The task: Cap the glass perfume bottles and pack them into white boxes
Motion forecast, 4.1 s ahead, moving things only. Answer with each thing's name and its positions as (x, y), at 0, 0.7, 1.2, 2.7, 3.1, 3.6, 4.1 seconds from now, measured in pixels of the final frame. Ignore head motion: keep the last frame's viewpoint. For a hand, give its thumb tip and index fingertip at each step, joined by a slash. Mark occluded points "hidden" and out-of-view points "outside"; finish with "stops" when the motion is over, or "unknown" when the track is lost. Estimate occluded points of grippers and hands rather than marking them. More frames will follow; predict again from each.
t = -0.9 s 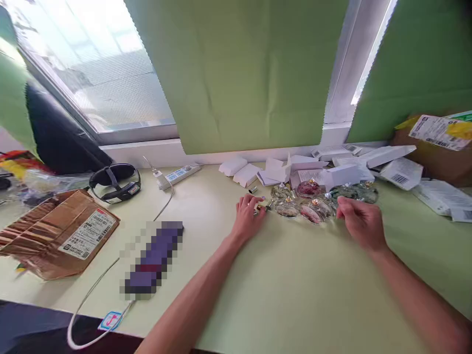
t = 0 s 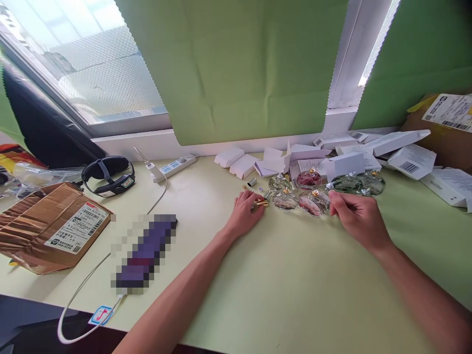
white box with flower picture: (451, 186) (451, 186) (451, 186) (451, 186) (451, 186) (452, 185) outside
left hand: (262, 207)/(264, 202) (263, 208)/(265, 203) (262, 208)/(264, 202) (257, 218)/(255, 202) (258, 202)/(260, 198) (254, 201)/(256, 195) (253, 199)/(256, 195)
right hand: (329, 195)/(338, 217) (320, 199)/(320, 199) (324, 197)/(326, 193) (321, 199)/(321, 197) (330, 195)/(327, 193) (440, 175)/(467, 166) outside

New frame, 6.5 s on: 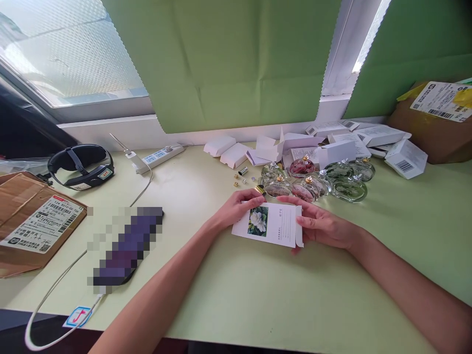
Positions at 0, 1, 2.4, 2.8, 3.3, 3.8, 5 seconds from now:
white box with flower picture: (268, 223) (267, 218) (270, 214) (274, 215) (274, 216) (268, 217) (269, 232)
silver bottle cap: hidden hidden hidden (225, 193) (208, 200) (208, 200) (198, 198)
left hand: (266, 199)/(264, 205) (264, 194)/(269, 198) (262, 189)/(267, 193) (293, 241)/(290, 191) (296, 243)/(288, 194) (225, 177)/(222, 172) (199, 201)/(204, 193)
right hand: (297, 219)/(278, 199) (295, 215)/(281, 191) (303, 197)/(290, 180) (301, 197)/(285, 186) (297, 201)/(283, 189) (295, 203)/(283, 190) (288, 209)/(275, 203)

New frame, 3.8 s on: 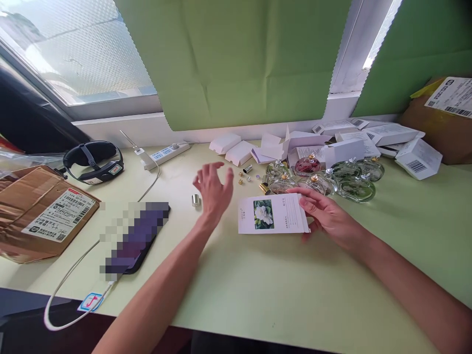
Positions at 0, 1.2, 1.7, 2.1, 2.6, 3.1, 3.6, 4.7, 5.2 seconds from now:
white box with flower picture: (272, 213) (266, 225) (267, 218) (266, 214) (271, 203) (271, 204) (270, 207) (271, 213) (269, 212)
silver bottle cap: (196, 201) (203, 194) (255, 181) stops
left hand: (230, 174)/(228, 169) (205, 197)/(209, 190) (238, 174)/(245, 173) (252, 186)/(258, 197) (252, 194)/(263, 194) (258, 203)/(264, 196) (259, 204)/(264, 198) (263, 209)/(267, 206) (260, 207)/(264, 203)
right hand: (300, 201)/(288, 188) (293, 207)/(279, 201) (297, 201)/(284, 197) (294, 203)/(283, 193) (306, 202)/(295, 180) (303, 201)/(288, 184) (301, 205)/(284, 191) (301, 201)/(285, 196) (302, 204)/(280, 205)

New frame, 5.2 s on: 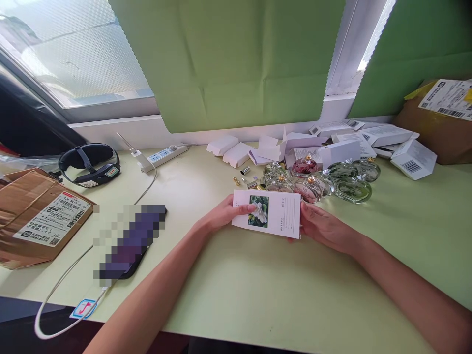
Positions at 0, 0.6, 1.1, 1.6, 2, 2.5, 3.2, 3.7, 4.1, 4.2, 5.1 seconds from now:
white box with flower picture: (266, 213) (266, 220) (265, 230) (271, 229) (277, 229) (283, 230) (278, 217) (274, 218) (272, 216) (271, 217) (255, 215)
round pale green glass perfume bottle: (353, 189) (353, 189) (353, 189) (353, 189) (353, 189) (353, 189) (374, 186) (418, 173) (430, 174) stops
round glass perfume bottle with yellow-brown flowers: (367, 171) (367, 171) (367, 171) (367, 171) (367, 171) (377, 169) (387, 166) (387, 166) (387, 166) (387, 166) (375, 165)
left hand: (256, 208)/(261, 204) (256, 209)/(259, 209) (258, 206)/(259, 203) (256, 200)/(258, 192) (264, 212)/(264, 201) (275, 240)/(276, 210) (262, 223)/(282, 212) (257, 201)/(259, 192) (257, 201)/(259, 191) (256, 200)/(259, 191) (244, 195)/(255, 188)
right hand: (299, 205)/(277, 206) (288, 244)/(270, 220) (323, 263)/(321, 273) (455, 146)/(434, 164) (365, 177)/(372, 166) (374, 173)/(385, 164) (368, 187)/(371, 170) (401, 174)/(423, 163) unknown

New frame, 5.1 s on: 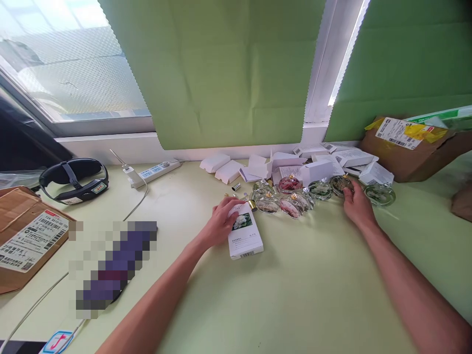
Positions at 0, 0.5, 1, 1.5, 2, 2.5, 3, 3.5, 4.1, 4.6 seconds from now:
white box with flower picture: (244, 231) (219, 221) (204, 214) (213, 223) stops
round glass perfume bottle with white flower and leaves: (320, 190) (320, 190) (326, 189) (331, 187) (284, 225) (271, 231) (267, 229) stops
left hand: (235, 211)/(246, 204) (211, 203)/(222, 195) (235, 215)/(240, 208) (254, 224)/(259, 216) (239, 209)/(242, 205) (227, 204)/(229, 198) (233, 200)/(240, 197) (232, 199)/(237, 201) (239, 192)/(241, 194) (272, 214)/(277, 213)
right hand: (344, 188)/(346, 180) (336, 187)/(336, 178) (328, 188)/(338, 174) (341, 187)/(337, 174) (292, 226)/(285, 213) (277, 236)/(272, 223) (272, 233)/(269, 220) stops

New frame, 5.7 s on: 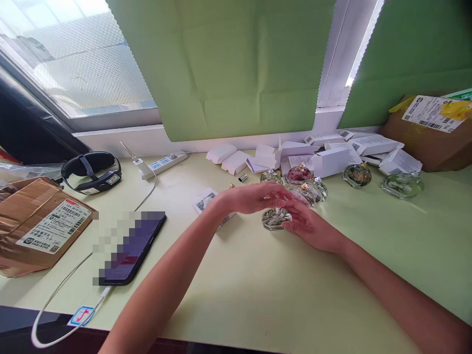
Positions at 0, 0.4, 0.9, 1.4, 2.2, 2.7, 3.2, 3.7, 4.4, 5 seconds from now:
white box with flower picture: (212, 206) (212, 206) (212, 206) (212, 206) (212, 206) (212, 206) (212, 206) (212, 206) (212, 206) (214, 196)
silver bottle cap: hidden hidden hidden (247, 191) (276, 189) (278, 188) (258, 191) (242, 200) stops
left hand: (284, 203)/(293, 202) (286, 204)/(302, 203) (280, 187)/(289, 182) (249, 199)/(249, 191) (279, 198)/(278, 191) (280, 196)/(283, 190) (258, 204)/(262, 197) (245, 198)/(244, 191) (217, 194)/(212, 188) (217, 176)/(224, 172)
right hand: (283, 224)/(275, 206) (284, 223)/(276, 209) (283, 223)/(276, 208) (282, 223)/(278, 209) (283, 223)/(277, 208) (283, 222)/(276, 208) (282, 223)/(277, 208) (283, 227)/(276, 207) (303, 206)/(297, 198) (359, 172)/(363, 165)

